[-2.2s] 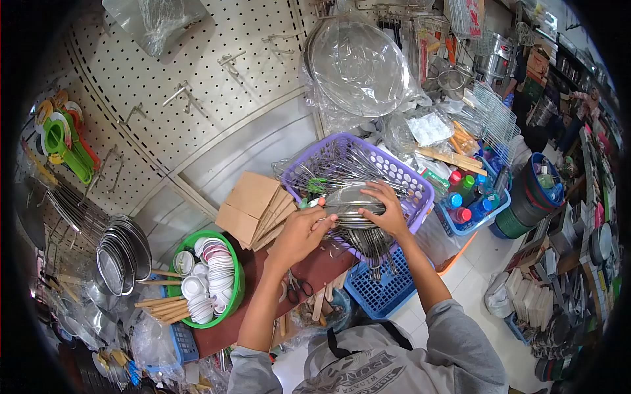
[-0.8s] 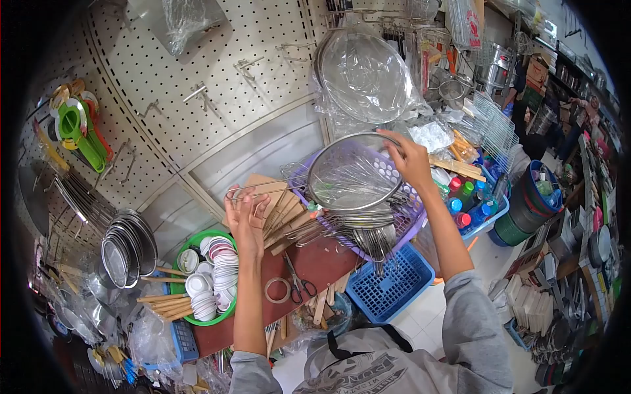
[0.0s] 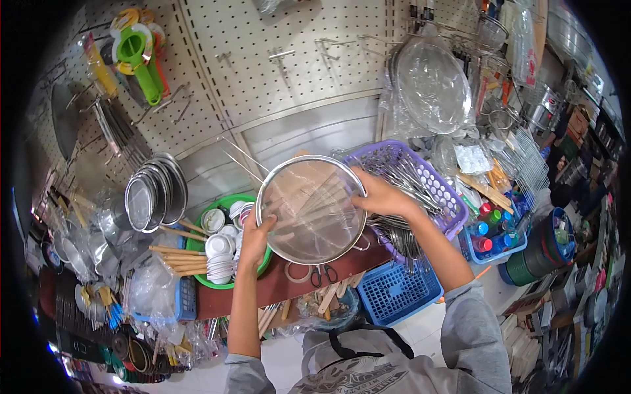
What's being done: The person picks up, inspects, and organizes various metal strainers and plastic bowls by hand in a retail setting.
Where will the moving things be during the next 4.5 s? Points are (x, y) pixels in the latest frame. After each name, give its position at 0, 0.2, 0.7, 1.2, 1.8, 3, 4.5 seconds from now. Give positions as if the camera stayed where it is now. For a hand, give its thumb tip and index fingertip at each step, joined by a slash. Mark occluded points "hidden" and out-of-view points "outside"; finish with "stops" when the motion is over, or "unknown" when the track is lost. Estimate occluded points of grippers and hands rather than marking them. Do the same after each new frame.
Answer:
large metal mesh strainer: (312, 210) (294, 220) (261, 258) (242, 290) (219, 308) (109, 251) (117, 236)
left hand: (274, 220)/(269, 192) (257, 225)/(252, 198) (228, 253)/(227, 239) (205, 281)/(210, 276) (183, 298)/(186, 292) (89, 196)/(85, 185) (100, 177)/(99, 168)
right hand: (352, 200)/(342, 176) (335, 211)/(326, 184) (275, 235)/(275, 219) (215, 262)/(211, 250) (164, 271)/(152, 244) (92, 204)/(86, 166) (110, 180)/(109, 149)

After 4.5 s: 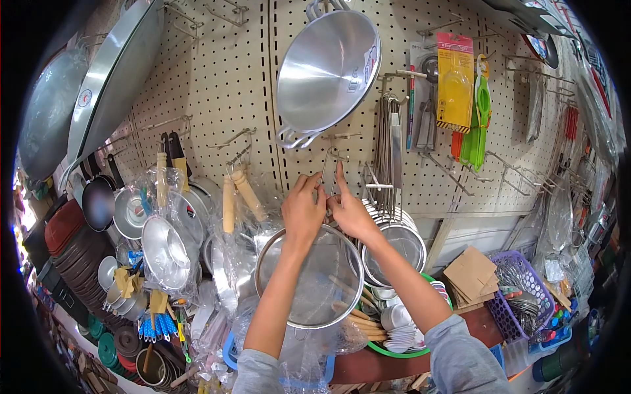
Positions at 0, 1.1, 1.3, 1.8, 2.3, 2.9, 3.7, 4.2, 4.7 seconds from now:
left hand: (320, 188)/(318, 174) (319, 190)/(318, 176) (324, 190)/(322, 175) (317, 213)/(314, 205) (321, 227)/(317, 224) (340, 245)/(338, 231) (497, 298)/(501, 289) (535, 301)/(537, 299) (533, 302)/(533, 300)
right hand: (329, 200)/(343, 162) (324, 204)/(341, 169) (330, 202)/(347, 166) (331, 201)/(343, 170) (330, 232)/(333, 188) (345, 254)/(341, 217) (492, 301)/(490, 279) (538, 304)/(538, 291) (536, 306)/(537, 296)

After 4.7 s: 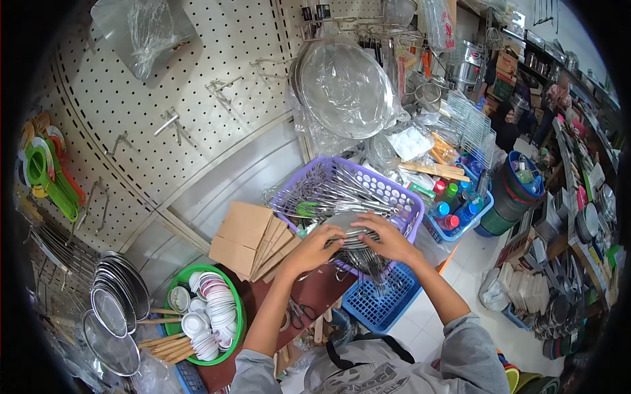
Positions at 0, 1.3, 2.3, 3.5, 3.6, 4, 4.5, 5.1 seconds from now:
large metal mesh strainer: (350, 228) (351, 221) (353, 200) (317, 252) (306, 257) (262, 294) (234, 339) (200, 391)
left hand: (342, 244)/(344, 236) (317, 243)/(319, 238) (311, 228)/(309, 213) (276, 256)/(276, 231) (264, 258)/(265, 233) (224, 288)/(224, 266) (200, 335)/(201, 327) (177, 391)/(175, 383)
right hand: (360, 239)/(353, 225) (367, 228)/(357, 213) (385, 204)/(372, 186) (348, 229)/(337, 206) (340, 239)/(329, 214) (281, 267)/(275, 243) (216, 317)/(206, 301) (143, 366)/(123, 350)

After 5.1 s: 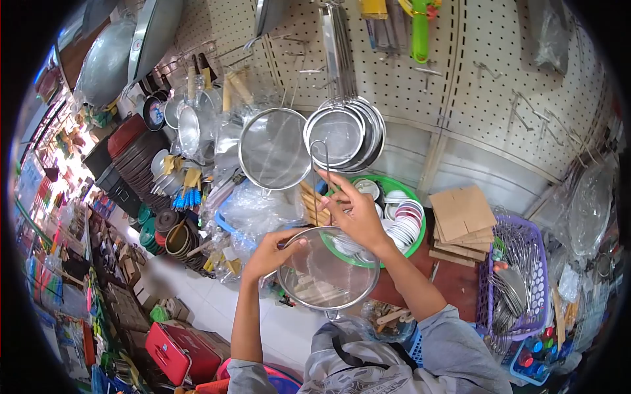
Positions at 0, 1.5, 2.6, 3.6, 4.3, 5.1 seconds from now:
large metal mesh strainer: (328, 268) (274, 150) (287, 154) (278, 150) stops
left hand: (305, 245)/(307, 237) (276, 83)/(280, 66) (288, 92)/(289, 74) (279, 140)/(281, 128) (413, 245)/(414, 238) (503, 261)/(508, 283)
right hand: (324, 202)/(322, 171) (284, 80)/(302, 56) (296, 89)/(309, 67) (281, 160)/(284, 127) (426, 254)/(422, 240) (518, 298)/(523, 288)

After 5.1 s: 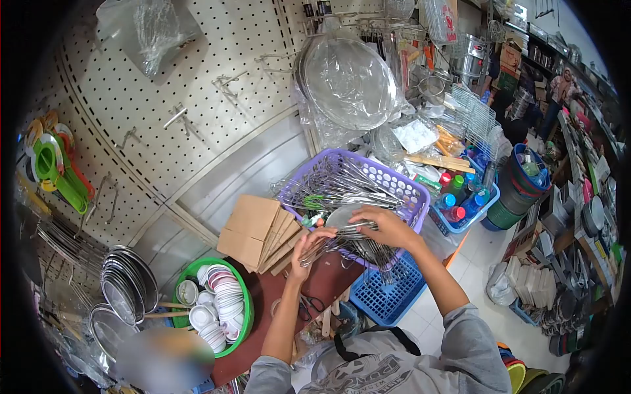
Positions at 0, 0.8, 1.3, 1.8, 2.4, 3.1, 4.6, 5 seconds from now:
large metal mesh strainer: (350, 219) (351, 213) (354, 212) (362, 201) (371, 202) (358, 201) (218, 365) outside
left hand: (301, 233)/(332, 235) (315, 222)/(339, 215) (312, 225)/(336, 214) (327, 232)/(331, 217) (338, 227)/(335, 211) (319, 236)/(315, 209) (191, 364)/(191, 360) outside/(182, 391)
right hand: (358, 231)/(352, 220) (357, 222)/(352, 201) (359, 222)/(352, 208) (375, 209)/(373, 199) (371, 219)/(370, 208) (323, 185)/(325, 173) (206, 334)/(199, 328) (160, 368)/(158, 367)

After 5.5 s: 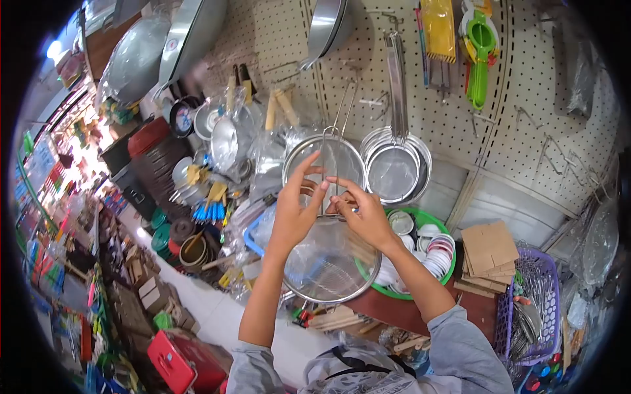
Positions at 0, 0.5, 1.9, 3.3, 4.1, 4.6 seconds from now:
large metal mesh strainer: (330, 260) (318, 191) (328, 181) (339, 183) stops
left hand: (326, 184)/(316, 152) (333, 106)/(336, 84) (340, 113)/(341, 93) (502, 306)/(503, 305) (532, 289)/(532, 309) (529, 292)/(520, 316)
right hand: (333, 200)/(329, 179) (336, 130)/(354, 97) (340, 131)/(353, 103) (511, 311)/(513, 296) (532, 334)/(538, 319) (521, 327)/(531, 313)

